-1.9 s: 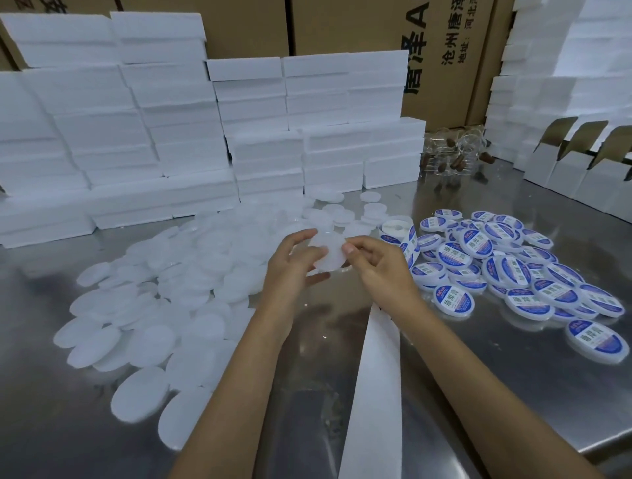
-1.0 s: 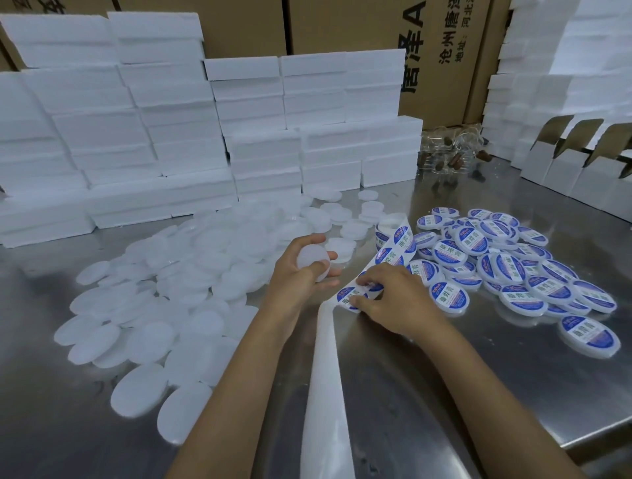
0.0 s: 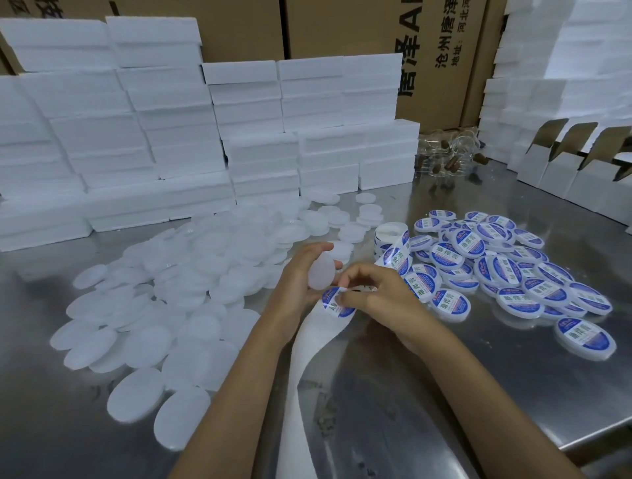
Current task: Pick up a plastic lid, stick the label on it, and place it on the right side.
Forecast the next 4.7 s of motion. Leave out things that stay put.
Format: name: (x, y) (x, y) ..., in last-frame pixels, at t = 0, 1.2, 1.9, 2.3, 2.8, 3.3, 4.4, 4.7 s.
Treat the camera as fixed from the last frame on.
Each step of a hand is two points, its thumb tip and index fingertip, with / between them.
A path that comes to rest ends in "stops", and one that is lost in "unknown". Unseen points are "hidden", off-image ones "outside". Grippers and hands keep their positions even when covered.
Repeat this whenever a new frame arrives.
translucent plastic lid: (321, 271) (351, 268) (347, 262) (343, 260) (355, 268) (364, 270) (464, 229) (494, 237)
white label backing strip: (305, 354) (334, 350) stops
round blue label: (337, 299) (351, 266) (347, 261) (343, 259) (355, 267) (364, 269) (465, 228) (494, 236)
left hand: (327, 248)/(335, 247) (324, 231)/(356, 246) (316, 233)/(352, 243) (313, 234)/(348, 242) (325, 233)/(366, 249) (333, 232)/(378, 247) (326, 244)/(348, 258) (326, 248)/(346, 260)
right hand: (338, 299)/(341, 292) (346, 271)/(360, 255) (349, 253)/(363, 279) (339, 263)/(366, 285) (348, 256)/(369, 295) (362, 249)/(375, 292) (468, 234)/(447, 243) (489, 241)/(467, 245)

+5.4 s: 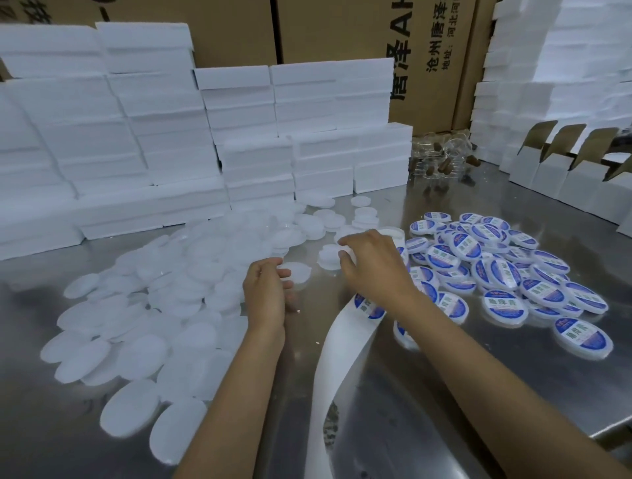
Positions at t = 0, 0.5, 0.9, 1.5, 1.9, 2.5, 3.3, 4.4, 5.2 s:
translucent plastic lid: (333, 255) (320, 259) (306, 245) (302, 265) (305, 270) (311, 272) (315, 270) (345, 278) (354, 281)
white label backing strip: (338, 356) (338, 356) (338, 356) (345, 351) (314, 352) (294, 352) (305, 354) (333, 352) (333, 352)
round blue label: (369, 307) (369, 307) (369, 307) (369, 307) (354, 313) (341, 316) (343, 317) (346, 277) (354, 280)
left hand: (275, 266)/(283, 260) (273, 265)/(283, 258) (288, 246)/(283, 241) (310, 276)/(308, 244) (315, 278)/(313, 248) (321, 279)/(319, 253) (321, 278)/(321, 253) (340, 258)/(354, 258) (345, 262)/(359, 260)
right hand: (344, 249)/(342, 243) (318, 263)/(320, 253) (306, 261)/(323, 228) (381, 292)/(378, 284) (356, 304)/(363, 287) (339, 309)/(344, 294) (344, 311)/(349, 308) (341, 284)/(358, 270) (346, 279)/(364, 271)

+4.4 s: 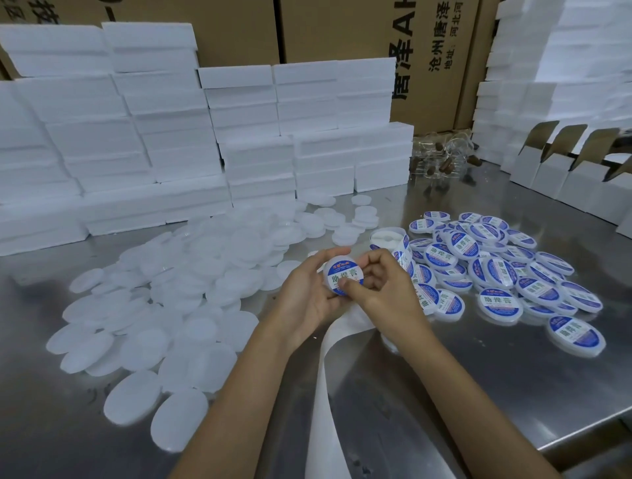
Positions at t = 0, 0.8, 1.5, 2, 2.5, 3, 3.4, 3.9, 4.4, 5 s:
translucent plastic lid: (343, 275) (352, 278) (349, 281) (352, 282) (336, 275) (364, 257) (463, 231) hidden hidden hidden
translucent plastic lid: (326, 260) (326, 260) (326, 260) (326, 260) (326, 260) (326, 260) (326, 260) (326, 260) (320, 258) (299, 260)
round blue label: (344, 274) (351, 277) (349, 281) (352, 282) (336, 275) (364, 257) (463, 231) hidden hidden hidden
left hand: (338, 255)/(352, 255) (343, 259)/(357, 257) (345, 259)/(365, 265) (340, 253)/(364, 265) (334, 255)/(347, 259) (336, 246)/(343, 235) (322, 258)/(330, 250) (291, 275)/(301, 264) (276, 274)/(280, 260) (306, 265)/(301, 239)
right hand: (339, 281)/(356, 267) (344, 276)/(361, 268) (364, 264)/(368, 289) (368, 262)/(367, 288) (349, 272)/(353, 285) (376, 250)/(376, 282) (472, 235)/(446, 252) (448, 236)/(440, 260) (308, 261)/(332, 240) (303, 272)/(310, 237)

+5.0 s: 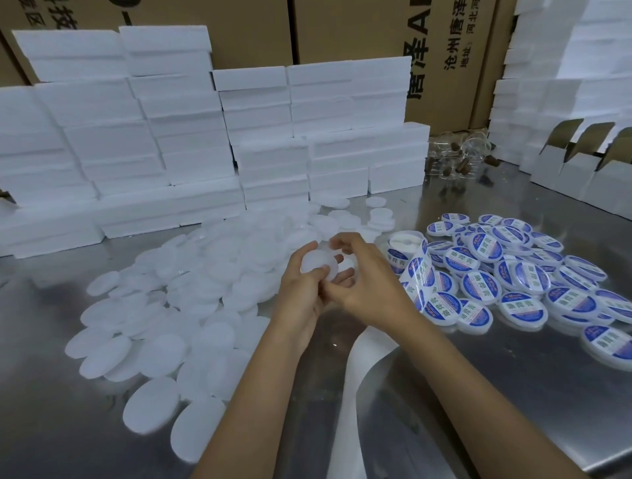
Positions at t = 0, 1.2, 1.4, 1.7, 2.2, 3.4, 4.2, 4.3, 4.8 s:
translucent plastic lid: (319, 265) (331, 284) (330, 286) (330, 273) (339, 278) (356, 271) (356, 271) (357, 270) (367, 279)
white label backing strip: (361, 358) (333, 339) (333, 342) (327, 346) (328, 349) (357, 374) stops
round blue label: hidden (359, 317) (356, 320) (353, 327) (354, 325) (357, 269) (356, 270) (356, 269) (366, 279)
left hand: (324, 270)/(319, 243) (328, 289)/(338, 263) (327, 291)/(339, 265) (326, 281)/(336, 255) (337, 285)/(351, 257) (352, 300)/(366, 251) (352, 306)/(364, 254) (354, 301)/(365, 253) (355, 257)/(385, 257)
right hand: (322, 277)/(329, 241) (363, 310)/(369, 296) (360, 307)/(369, 304) (354, 313)/(362, 305) (358, 314)/(361, 310) (353, 279)/(366, 262) (356, 279)/(366, 260) (352, 278)/(369, 249) (366, 258)/(367, 267)

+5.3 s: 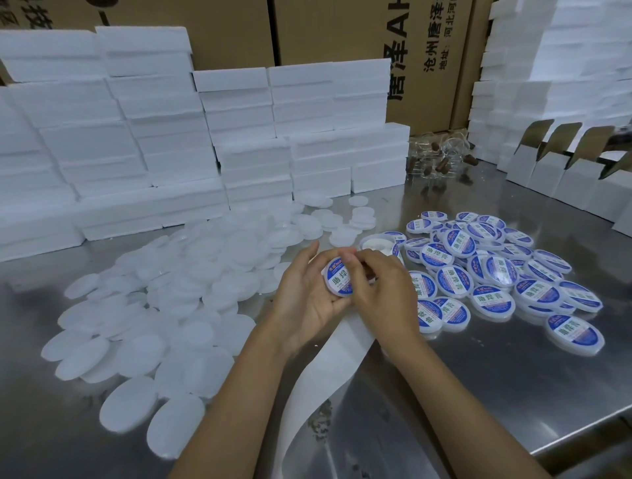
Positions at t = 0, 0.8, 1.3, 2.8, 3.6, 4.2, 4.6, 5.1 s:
translucent plastic lid: (342, 276) (335, 274) (333, 275) (451, 254) stops
translucent plastic lid: hidden hidden hidden (316, 256) (314, 276) (317, 278) (314, 277) (318, 283)
white label backing strip: (330, 367) (330, 367) (330, 367) (330, 367) (315, 371) (298, 376) (285, 368) (292, 371)
round blue label: (342, 276) (335, 273) (333, 275) (451, 254) stops
round blue label: hidden hidden hidden hidden (350, 310) (325, 331) (329, 324) (326, 324)
left hand: (321, 245)/(357, 254) (319, 245)/(347, 256) (323, 246)/(346, 254) (297, 254)/(309, 254) (315, 270)/(323, 258) (317, 281)/(328, 263) (312, 279)/(326, 262) (316, 282)/(332, 266)
right hand: (348, 255)/(346, 262) (327, 272)/(331, 263) (320, 287)/(342, 252) (328, 261)/(329, 246) (360, 300)/(365, 288) (329, 324)/(344, 313) (328, 317)/(332, 307) (332, 317)/(327, 314)

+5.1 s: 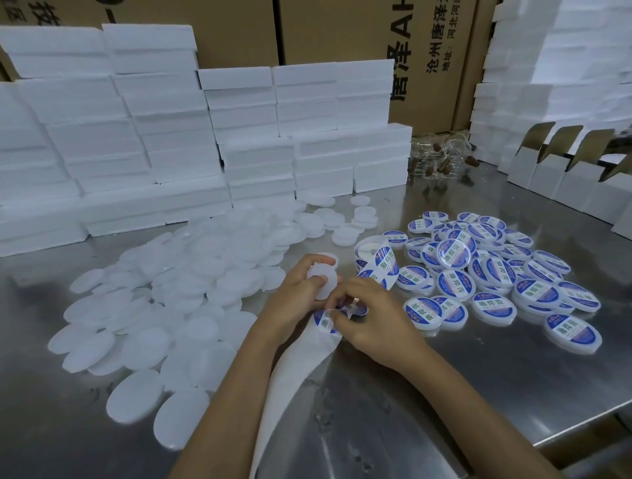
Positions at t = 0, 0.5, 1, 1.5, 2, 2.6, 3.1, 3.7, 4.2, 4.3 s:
translucent plastic lid: (321, 281) (314, 267) (324, 266) (326, 266) (331, 269) (336, 272) (326, 269) (330, 277) (364, 242) (419, 230)
white label backing strip: (295, 365) (329, 373) stops
round blue label: (329, 320) (330, 260) (327, 264) (327, 265) (331, 268) (336, 272) (326, 268) (330, 277) (364, 242) (419, 230)
left hand: (319, 279)/(335, 264) (293, 243)/(322, 254) (298, 236)/(327, 247) (309, 237)/(335, 246) (303, 235)/(338, 250) (310, 236)/(342, 252) (303, 238)/(330, 252) (310, 239)/(340, 256) (311, 236)/(329, 239) (312, 244)/(325, 246)
right hand: (335, 313)/(330, 311) (325, 266)/(334, 249) (320, 269)/(329, 251) (321, 267)/(333, 250) (315, 264)/(347, 260) (329, 254)/(352, 265) (323, 272)/(339, 262) (338, 263)/(350, 272) (351, 257)/(377, 237) (404, 241)/(430, 227)

